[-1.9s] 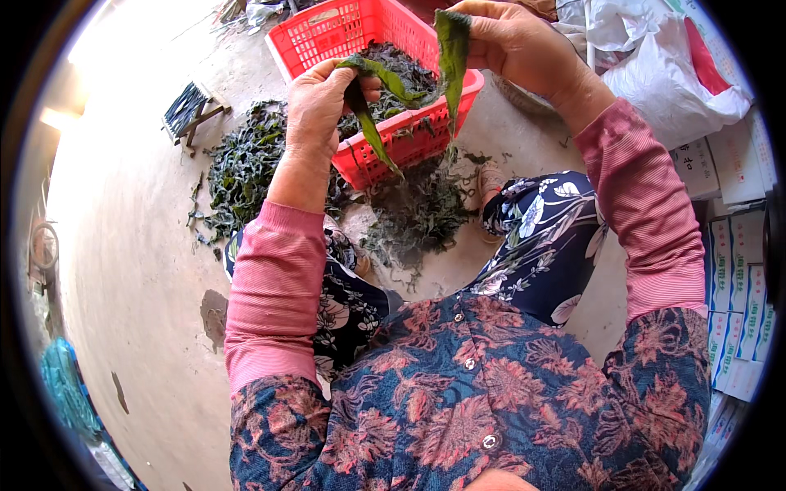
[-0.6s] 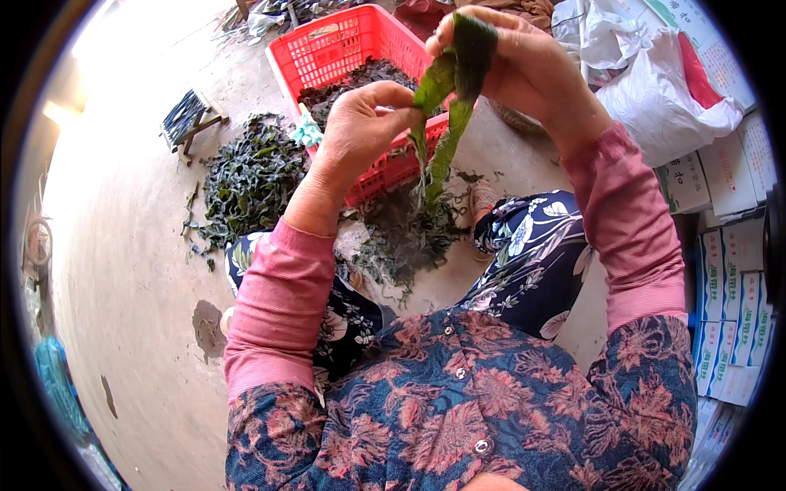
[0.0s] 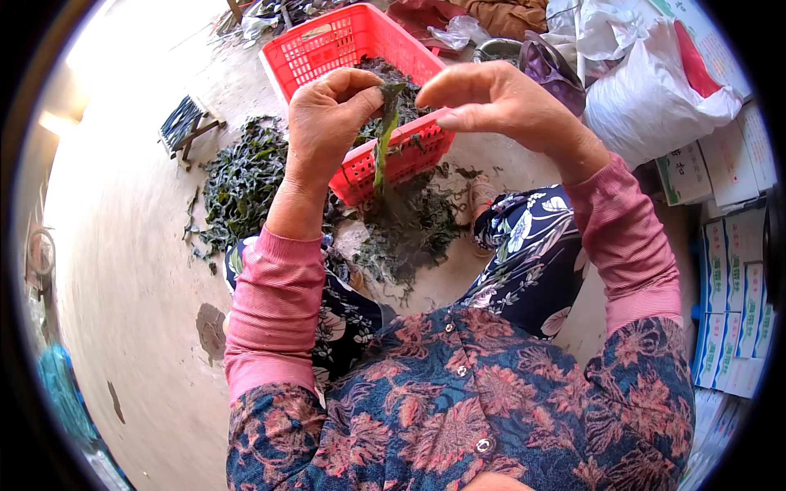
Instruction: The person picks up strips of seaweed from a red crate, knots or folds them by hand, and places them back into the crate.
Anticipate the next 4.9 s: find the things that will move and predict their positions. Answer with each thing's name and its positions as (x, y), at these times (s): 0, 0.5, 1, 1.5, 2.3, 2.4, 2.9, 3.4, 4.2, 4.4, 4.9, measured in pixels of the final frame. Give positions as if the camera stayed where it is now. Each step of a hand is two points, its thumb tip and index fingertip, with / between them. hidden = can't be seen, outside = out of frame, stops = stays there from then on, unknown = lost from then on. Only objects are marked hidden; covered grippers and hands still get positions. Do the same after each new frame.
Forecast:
long green seaweed strip: (388, 120) (392, 137) (393, 131) (419, 221) (387, 136) (386, 135) (369, 118) (379, 133) (328, 159) (329, 162) (398, 162)
left hand: (380, 92)/(384, 86) (390, 105)/(393, 97) (363, 149)/(389, 164) (380, 174)/(404, 179) (390, 164)/(404, 137) (374, 153)/(392, 134) (357, 114)/(356, 122) (369, 129)/(374, 125) (285, 169)/(279, 176) (292, 175)/(283, 177) (244, 197)/(244, 197)
right hand: (444, 133)/(423, 110) (401, 122)/(389, 102) (406, 117)/(395, 111) (457, 262)/(443, 257) (401, 123)/(383, 122) (400, 123)/(383, 124) (379, 122)/(374, 130) (380, 121)/(384, 149) (364, 148)/(369, 148) (362, 154)/(364, 156) (391, 171)/(393, 172)

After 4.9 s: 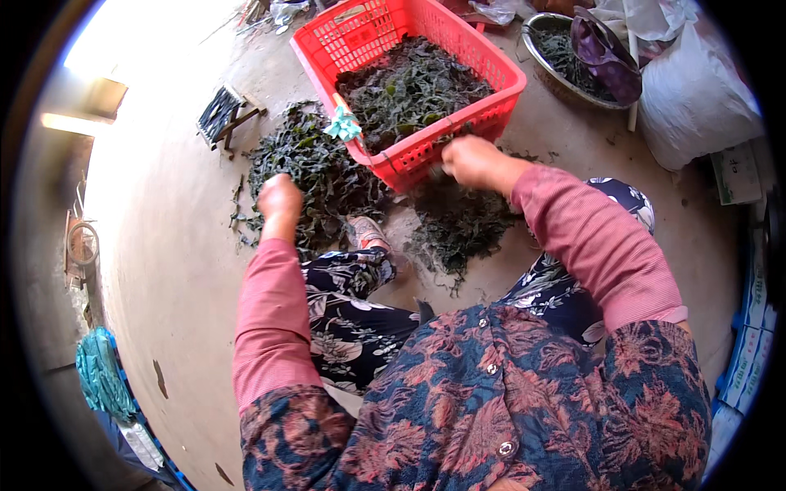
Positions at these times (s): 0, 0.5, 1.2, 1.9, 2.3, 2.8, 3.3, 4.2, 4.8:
long green seaweed strip: (443, 152) (451, 86) (400, 131) (418, 127) (410, 116) (408, 141) (357, 153) (428, 141) (374, 146)
left hand: (287, 190)/(288, 189) (399, 114)/(441, 150) (345, 97)/(363, 93) (417, 149)/(420, 127) (397, 125)/(390, 133) (406, 138)/(412, 127) (316, 156)/(316, 160) (385, 142)/(379, 115) (362, 139)/(368, 128)
right hand: (436, 162)/(439, 162) (452, 62)/(435, 58) (444, 173)/(430, 159) (425, 120)/(417, 131) (418, 129)/(414, 134) (413, 142)/(423, 154) (405, 144)/(409, 145) (415, 98)/(406, 112) (396, 174)/(382, 114)

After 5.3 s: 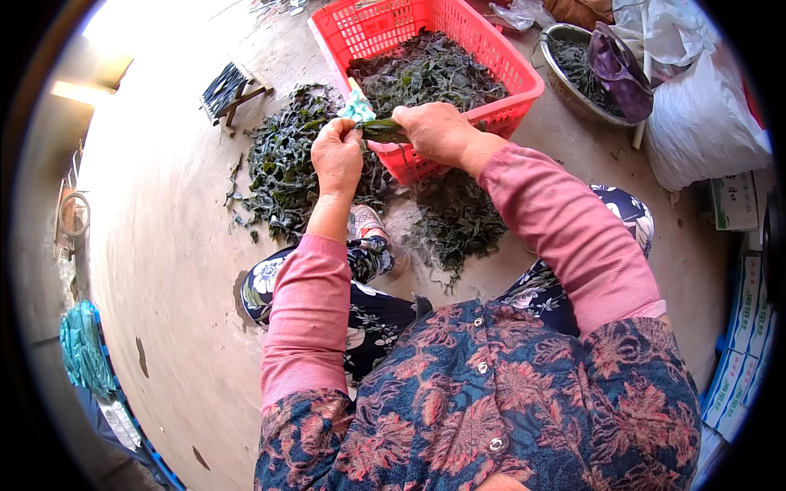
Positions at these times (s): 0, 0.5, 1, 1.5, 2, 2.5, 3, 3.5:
long green seaweed strip: (379, 129) (442, 171) (505, 153) hidden hidden hidden hidden hidden
long dark green seaweed strip: hidden hidden hidden hidden (461, 89) (485, 23) (503, 65) outside
left hand: (356, 129)/(354, 125) (372, 184)/(372, 181) (459, 219)/(463, 200) (433, 246)/(456, 210) (423, 249)/(442, 206) (442, 199)/(443, 174) (410, 52)/(489, 68) unknown
right hand: (404, 132)/(404, 128) (460, 175)/(459, 173) (522, 159)/(528, 150) (480, 88)/(479, 86) (463, 85)/(470, 83) outside/(499, 6) (539, 50)/(495, 49) outside

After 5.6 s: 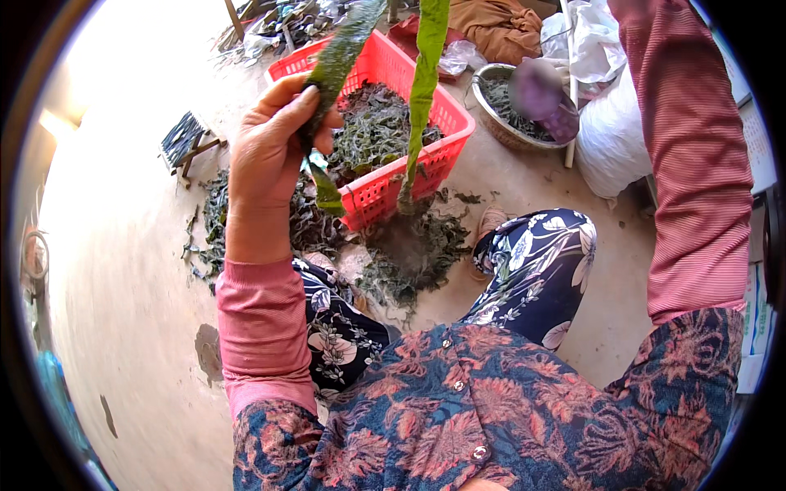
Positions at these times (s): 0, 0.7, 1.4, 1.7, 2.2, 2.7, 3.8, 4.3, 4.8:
long dark green seaweed strip: (344, 49) (393, 112) (386, 128) (385, 127) (393, 120) (417, 152) (370, 160) (336, 183) (383, 180)
left hand: (311, 86)/(332, 70) (394, 136)/(392, 146) (366, 92)/(379, 98) (361, 91)/(375, 95) (327, 89)/(341, 93) (417, 154)/(422, 148) (335, 145)/(337, 141) (329, 190)/(320, 176) (287, 195)/(283, 189)

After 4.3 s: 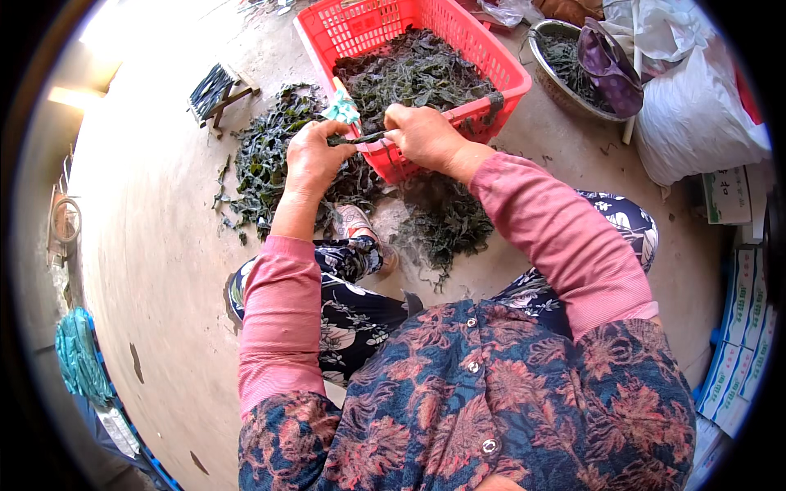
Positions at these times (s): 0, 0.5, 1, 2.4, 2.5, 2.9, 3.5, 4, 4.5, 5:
long dark green seaweed strip: (361, 139) (414, 136) (403, 142) (427, 104) (426, 104) (419, 117) (351, 132) (431, 122) (401, 99) (393, 95)
left hand: (353, 146)/(343, 131) (308, 151)/(305, 145) (398, 83)/(419, 87) (403, 106)/(396, 87) (405, 109)/(399, 99) (413, 120)/(416, 110) (311, 140)/(307, 144) (297, 149)/(293, 151) (377, 71)/(397, 67) (320, 51)/(340, 49)
right hand: (390, 132)/(396, 126) (422, 138)/(424, 136) (433, 172)/(422, 159) (433, 101)/(429, 119) (433, 103)/(432, 121) (420, 113)/(425, 133) (390, 124)/(395, 118) (434, 121)/(435, 117) (435, 144)/(424, 134) (444, 113)/(437, 116)

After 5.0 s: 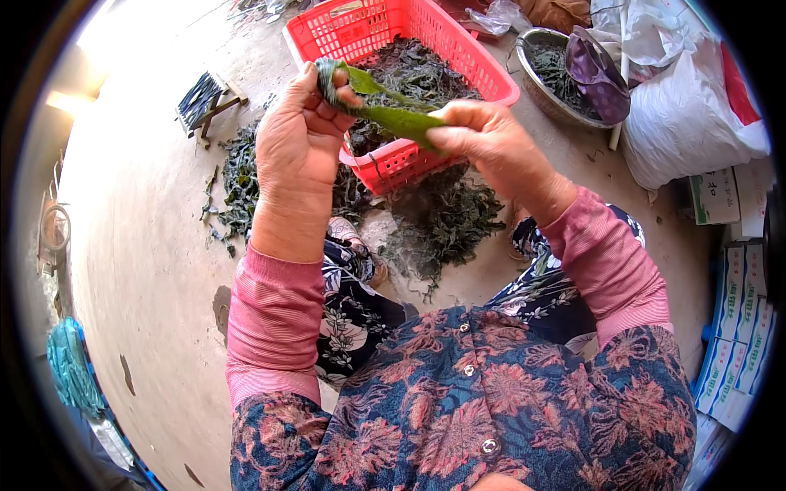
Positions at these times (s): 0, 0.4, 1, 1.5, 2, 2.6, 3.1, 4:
long dark green seaweed strip: (383, 115) (421, 132) (394, 143) (361, 157) (342, 156) (405, 124) (377, 114) (409, 137)
left hand: (311, 70)/(330, 67) (403, 135)/(412, 114) (389, 135)/(395, 142) (342, 152)/(352, 139) (296, 166)/(300, 162) (368, 122)/(408, 163) (353, 68)/(385, 67) (392, 133)/(392, 107)
right hand: (433, 133)/(426, 135) (424, 108)/(413, 121) (405, 147)/(420, 158) (381, 166)/(395, 160) (377, 153)/(377, 148) (408, 127)/(403, 119) (404, 145)/(394, 134) (414, 120)/(413, 139)

